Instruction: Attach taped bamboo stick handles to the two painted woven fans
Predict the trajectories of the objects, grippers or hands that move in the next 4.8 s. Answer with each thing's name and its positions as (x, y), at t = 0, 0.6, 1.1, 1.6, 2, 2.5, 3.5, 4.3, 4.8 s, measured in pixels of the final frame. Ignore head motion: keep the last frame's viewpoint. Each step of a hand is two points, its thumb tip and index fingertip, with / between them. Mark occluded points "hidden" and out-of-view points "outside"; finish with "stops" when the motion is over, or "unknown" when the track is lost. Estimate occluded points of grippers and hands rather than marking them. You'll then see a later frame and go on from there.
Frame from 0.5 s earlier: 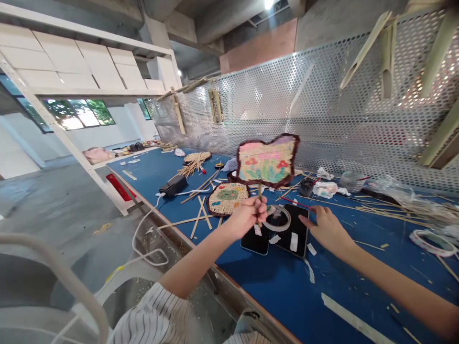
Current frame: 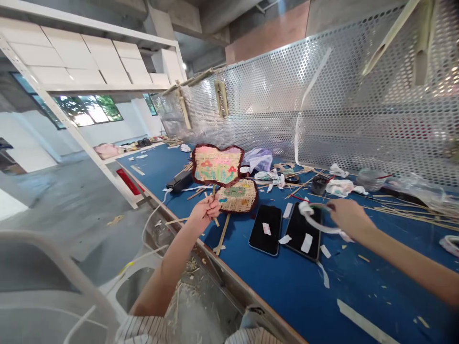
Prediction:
butterfly-shaped woven fan with painted flowers: (217, 165) (214, 155) (193, 146) (253, 146) (244, 152) (244, 148) (246, 149) (241, 153) (242, 154)
round woven fan with painted frog: (237, 196) (235, 196) (270, 160) (293, 140) (311, 123) (323, 125) (339, 137) (319, 131) (318, 137)
white tape roll with green core: (321, 218) (343, 215) stops
black smartphone: (304, 231) (304, 231) (304, 231) (304, 231) (304, 231) (304, 231) (304, 231) (304, 231) (311, 225)
left hand: (220, 204)/(219, 199) (220, 187)/(222, 188) (218, 172)/(222, 183) (275, 177)/(274, 184) (273, 180)/(271, 187) (253, 173)/(256, 185) (277, 193)/(259, 188) (271, 192)/(254, 189) (272, 193)/(255, 190)
right hand: (319, 209)/(322, 203) (214, 218)/(214, 216) (261, 202)/(259, 202) unknown

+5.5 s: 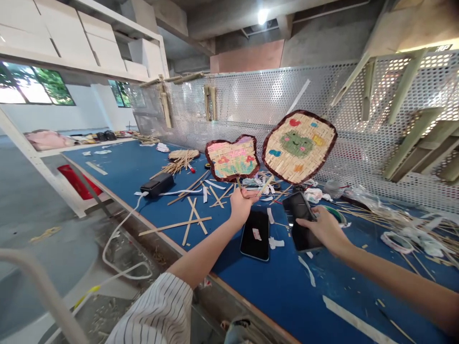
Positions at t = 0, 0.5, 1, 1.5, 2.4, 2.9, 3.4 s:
butterfly-shaped woven fan with painted flowers: (232, 159) (231, 161) (228, 161) (222, 161) (284, 166) (289, 174) (293, 178)
round woven fan with painted frog: (298, 146) (292, 149) (289, 147) (278, 143) (376, 155) (374, 178) (380, 187)
smartphone with light blue edge: (255, 234) (255, 234) (255, 234) (254, 222) (384, 279) (391, 289) (388, 292)
black smartphone: (302, 221) (311, 236) (316, 234) stops
left hand: (263, 198)/(246, 195) (260, 198)/(245, 195) (258, 198)/(243, 194) (254, 195)/(240, 193) (313, 214)/(291, 206) (315, 224)/(292, 214) (317, 229)/(294, 219)
right hand: (300, 216)/(303, 213) (304, 231)/(303, 223) (295, 238)/(289, 231) (252, 227)/(257, 226) (381, 308)/(352, 261) outside/(359, 264) outside/(355, 264)

